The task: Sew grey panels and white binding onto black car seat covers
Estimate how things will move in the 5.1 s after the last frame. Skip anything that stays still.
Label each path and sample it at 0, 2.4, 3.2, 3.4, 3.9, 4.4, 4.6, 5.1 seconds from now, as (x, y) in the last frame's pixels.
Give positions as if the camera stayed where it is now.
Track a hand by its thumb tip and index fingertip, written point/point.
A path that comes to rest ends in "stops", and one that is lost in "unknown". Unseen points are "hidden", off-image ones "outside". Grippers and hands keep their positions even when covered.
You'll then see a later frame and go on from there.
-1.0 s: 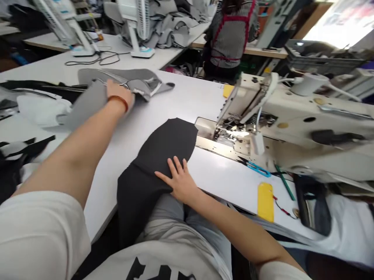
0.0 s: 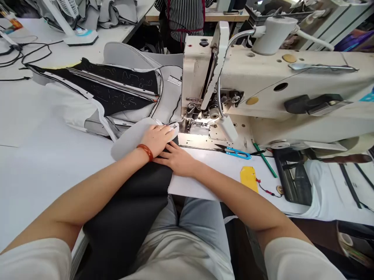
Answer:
black fabric panel: (133, 201) (158, 202) (154, 200) (154, 201) (154, 202) (153, 200) (156, 201) (150, 199)
grey and black seat cover assembly: (111, 95) (123, 100) (132, 100) (133, 102) (131, 102) (133, 101) (129, 101) (127, 100)
left hand: (165, 132)/(173, 130) (185, 121)/(184, 120) (180, 142)/(187, 137) (181, 140)/(187, 136) (182, 138)/(188, 134) (183, 139)/(189, 133) (183, 138)/(189, 132) (182, 141)/(189, 136)
right hand: (165, 163)/(151, 159) (191, 142)/(185, 138) (184, 160)/(178, 157) (184, 158)/(177, 156) (183, 156)/(176, 151) (186, 158)/(178, 154) (203, 149)/(193, 139) (199, 149)/(192, 139)

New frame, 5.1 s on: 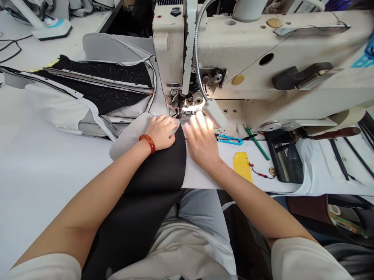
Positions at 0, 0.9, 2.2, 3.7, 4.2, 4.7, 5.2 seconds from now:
black fabric panel: (143, 196) (131, 205) (120, 204) (154, 181) (146, 179) (141, 180) (137, 188)
grey and black seat cover assembly: (99, 92) (99, 91) (104, 86) (110, 79) (105, 74) (91, 67) (73, 87)
left hand: (172, 134)/(179, 128) (167, 136)/(172, 132) (165, 139)/(176, 134) (171, 119)/(175, 124) (178, 120)/(176, 124) (148, 116)/(148, 104) (51, 117)/(44, 131)
right hand: (189, 140)/(181, 130) (164, 189)/(151, 181) (161, 204)/(138, 190) (181, 144)/(169, 143) (172, 143)/(165, 135) (177, 149)/(164, 136) (178, 149)/(165, 136)

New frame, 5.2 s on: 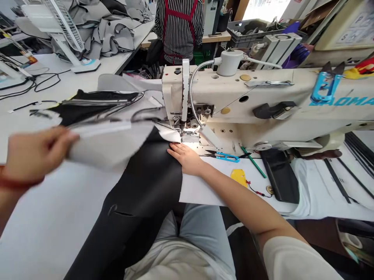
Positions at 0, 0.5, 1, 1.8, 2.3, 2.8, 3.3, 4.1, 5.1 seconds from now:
black fabric panel: (140, 198) (137, 213) (136, 203) (140, 203) (153, 198) (154, 193) (152, 191) (148, 204) (146, 221)
grey and black seat cover assembly: (102, 113) (77, 127) (85, 125) (97, 122) (103, 123) (106, 119) (107, 120) (103, 130) (97, 145)
left hand: (86, 136)/(77, 146) (163, 159)/(166, 150) (175, 142)/(177, 138) (172, 146)/(171, 143) (177, 134)/(177, 138) (177, 137)/(175, 142) (174, 139)/(177, 141) (179, 141)/(181, 141) (170, 169)/(167, 159)
right hand: (180, 164)/(169, 151) (180, 146)/(179, 148) (181, 142)/(178, 139) (181, 143)/(178, 144) (184, 155)/(176, 146) (186, 150)/(180, 146) (165, 183)/(159, 171) (153, 175)/(153, 162) (147, 188)/(142, 184)

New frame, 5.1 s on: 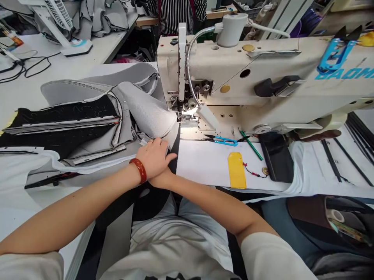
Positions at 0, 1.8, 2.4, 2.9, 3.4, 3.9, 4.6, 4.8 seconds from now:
black fabric panel: (146, 201) (159, 184) (144, 178) (147, 183) (156, 188) (158, 192) (160, 185) (162, 180)
grey and black seat cover assembly: (93, 128) (109, 120) (81, 128) (87, 135) (97, 130) (99, 129) (95, 133) (99, 126)
left hand: (168, 153)/(165, 145) (177, 138)/(182, 120) (106, 126)/(106, 121) (134, 154)/(134, 150) (179, 139)/(174, 127) (177, 149)/(178, 134) (170, 137)/(173, 137) (170, 136)/(173, 131)

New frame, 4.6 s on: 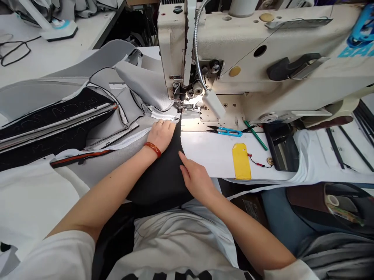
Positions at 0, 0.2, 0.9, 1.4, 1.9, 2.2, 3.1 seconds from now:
black fabric panel: (162, 179) (164, 174) (160, 175) (163, 173) (166, 173) (165, 177) (164, 171)
grey and black seat cover assembly: (88, 126) (91, 118) (105, 116) (106, 114) (102, 114) (99, 115) (101, 117)
left hand: (170, 128)/(174, 130) (170, 128)/(173, 122) (175, 125)/(179, 116) (175, 125)/(178, 118) (177, 121)/(179, 114) (174, 125)/(179, 125) (172, 126)/(179, 117)
right hand: (183, 167)/(179, 152) (185, 159)/(180, 152) (164, 154)/(165, 143) (166, 153)/(166, 142) (167, 145)/(168, 134) (170, 155)/(166, 148) (170, 152)/(165, 144)

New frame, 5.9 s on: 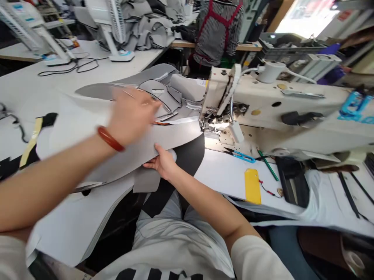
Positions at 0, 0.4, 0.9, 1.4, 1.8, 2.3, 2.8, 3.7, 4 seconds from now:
black fabric panel: (182, 163) (174, 176) (165, 190) (164, 186) (167, 178) (165, 181) (185, 165) (180, 194) (178, 192)
grey and black seat cover assembly: (117, 128) (136, 119) (147, 125) (149, 121) (151, 118) (151, 121) (148, 124) (152, 123) (154, 122)
left hand: (162, 117)/(162, 103) (182, 146)/(191, 142) (192, 150)/(197, 149) (196, 143)/(197, 142) (200, 137)/(200, 136) (192, 144)/(197, 139) (197, 139)/(199, 137) (200, 139)/(202, 136) (199, 142)/(201, 137)
right hand: (154, 142)/(147, 145) (176, 174)/(173, 164) (169, 171)/(167, 174) (171, 160)/(171, 164) (175, 158)/(173, 162) (166, 174)/(166, 170) (175, 180)/(173, 173) (185, 176)/(185, 173) (186, 175)/(185, 172)

